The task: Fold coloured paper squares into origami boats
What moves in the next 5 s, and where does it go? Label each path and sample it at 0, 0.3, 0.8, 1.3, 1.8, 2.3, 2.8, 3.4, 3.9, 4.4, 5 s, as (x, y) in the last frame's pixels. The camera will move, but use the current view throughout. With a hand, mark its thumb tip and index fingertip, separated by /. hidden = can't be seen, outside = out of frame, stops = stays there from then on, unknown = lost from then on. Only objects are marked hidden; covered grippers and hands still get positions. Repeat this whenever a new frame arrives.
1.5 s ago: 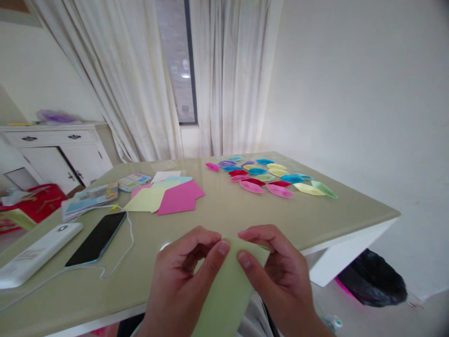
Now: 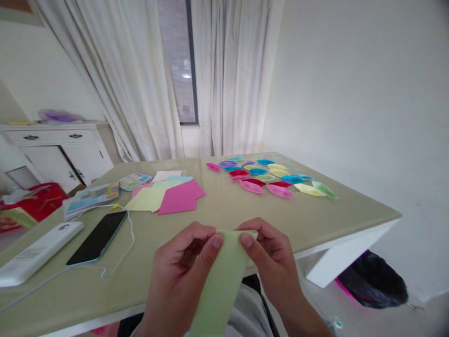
light green paper sheet: (222, 283) (222, 282) (203, 260) (213, 278) (205, 241) (216, 232) (214, 234) (219, 227) (212, 229) (210, 224) (208, 222)
left hand: (224, 237)/(223, 246) (219, 233)/(218, 238) (202, 222)/(200, 228) (213, 238)/(216, 241) (203, 201)/(201, 205) (202, 232)/(210, 197) (200, 236)/(208, 191) (206, 211)/(209, 198) (209, 204)/(206, 208) (205, 199)/(203, 208) (201, 195)/(201, 204)
right hand: (241, 236)/(238, 240) (244, 233)/(239, 248) (225, 231)/(219, 250) (215, 247)/(210, 261) (215, 229)/(214, 221) (221, 224)/(219, 229) (221, 226)/(218, 231) (224, 224)/(222, 225) (217, 236)/(208, 227) (212, 242)/(203, 235) (217, 233)/(215, 254)

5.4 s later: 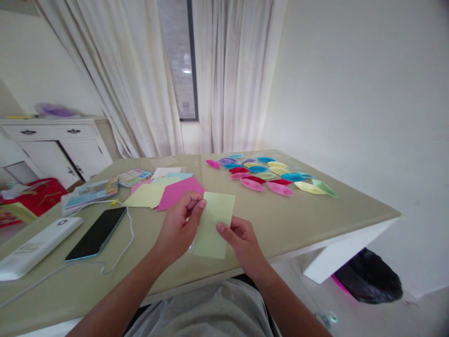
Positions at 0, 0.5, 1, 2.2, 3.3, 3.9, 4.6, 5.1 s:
light green paper sheet: (213, 225) (202, 217) (195, 212) (196, 217) (220, 212) (205, 217) (204, 242) (207, 246)
left hand: (205, 199)/(203, 203) (195, 193)/(191, 197) (185, 189)/(181, 194) (176, 202)/(187, 203) (211, 233)/(210, 239) (189, 217)/(183, 222) (200, 289)/(209, 254) (193, 267)/(196, 268)
right hand: (218, 224)/(210, 229) (212, 223)/(213, 235) (211, 225)/(209, 230) (214, 237)/(215, 257) (212, 239)/(210, 239) (234, 224)/(231, 226) (214, 287)/(213, 260) (221, 256)/(225, 261)

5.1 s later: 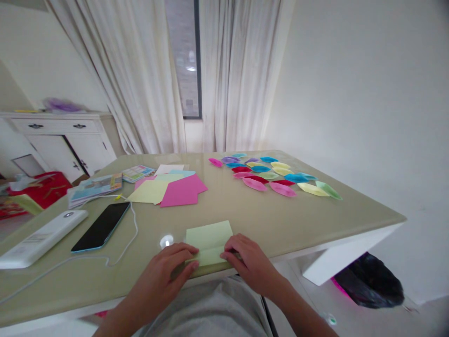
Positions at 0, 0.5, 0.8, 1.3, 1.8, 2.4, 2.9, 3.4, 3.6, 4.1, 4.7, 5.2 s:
left hand: (196, 263)/(198, 264) (198, 253)/(198, 259) (200, 255)/(200, 258) (201, 268)/(208, 258) (197, 281)/(213, 260) (194, 284)/(214, 261) (201, 287)/(215, 262) (207, 285)/(212, 266) (205, 284)/(212, 265) (204, 259)/(208, 259) (204, 255)/(207, 257) (207, 269)/(216, 259)
right hand: (223, 254)/(227, 259) (222, 256)/(230, 259) (223, 251)/(234, 256) (224, 253)/(234, 255) (224, 249)/(232, 251) (224, 248)/(232, 251) (227, 244)/(232, 249) (213, 287)/(209, 262) (215, 289)/(210, 262) (214, 291)/(212, 265) (215, 288)/(212, 266) (217, 286)/(211, 266)

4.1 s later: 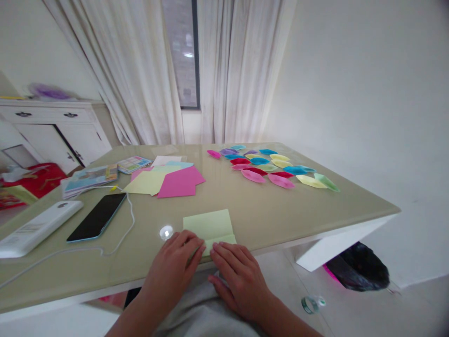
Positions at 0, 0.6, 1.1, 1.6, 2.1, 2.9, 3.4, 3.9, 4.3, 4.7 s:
light green paper sheet: (209, 232) (210, 235) (209, 234) (208, 234) (210, 231) (216, 241) stops
left hand: (201, 248)/(205, 248) (201, 244)/(204, 246) (204, 258)/(213, 248) (188, 271)/(202, 256) (213, 271)/(221, 261) (205, 256)/(212, 250) (208, 243)/(209, 241) (209, 267)/(216, 249) (208, 267)/(218, 249) (212, 263)/(218, 246)
right hand: (211, 278)/(209, 254) (212, 276)/(209, 255) (214, 274)/(208, 255) (237, 263)/(227, 252) (222, 258)/(216, 241) (224, 258)/(221, 246) (223, 237)/(227, 242) (224, 237)/(225, 240) stops

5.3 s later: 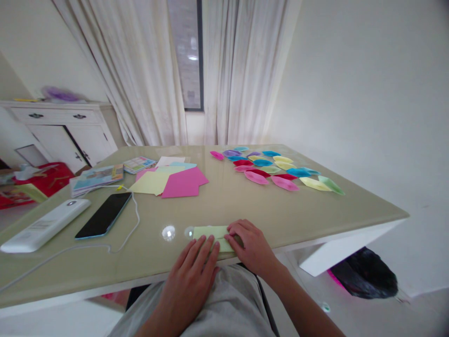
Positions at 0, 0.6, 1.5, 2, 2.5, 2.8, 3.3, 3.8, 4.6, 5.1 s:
left hand: (215, 262)/(220, 245) (216, 261)/(221, 244) (216, 261)/(222, 246) (224, 263)/(229, 245) (226, 265)/(233, 245) (227, 265)/(234, 244) (226, 264)/(235, 245) (227, 263)/(234, 243) (204, 267)/(221, 249) (194, 273)/(212, 257)
right hand: (228, 236)/(228, 238) (230, 235)/(231, 238) (235, 258)/(231, 247) (243, 255)/(237, 252) (243, 254)/(238, 251) (243, 254)/(238, 251) (243, 255)/(238, 252) (234, 261)/(231, 242) stops

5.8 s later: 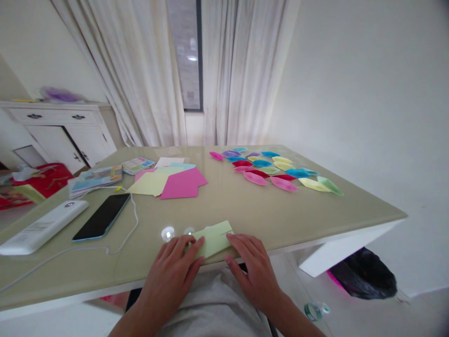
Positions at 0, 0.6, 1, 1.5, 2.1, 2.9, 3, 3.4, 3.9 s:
light green paper sheet: (211, 241) (212, 238) (218, 230) stops
left hand: (197, 256)/(203, 240) (208, 258)/(211, 253) (211, 263)/(221, 253) (206, 261)/(218, 251) (205, 271)/(220, 262) (208, 270)/(220, 259) (207, 268)/(222, 257) (211, 268)/(223, 257) (215, 264)/(221, 257)
right hand: (229, 256)/(227, 236) (220, 250)/(216, 249) (225, 257)/(221, 255) (224, 259)/(224, 259) (227, 249)/(228, 250) (228, 246)/(229, 248) (228, 246)/(229, 247) (231, 255)/(222, 250) (237, 262)/(228, 251)

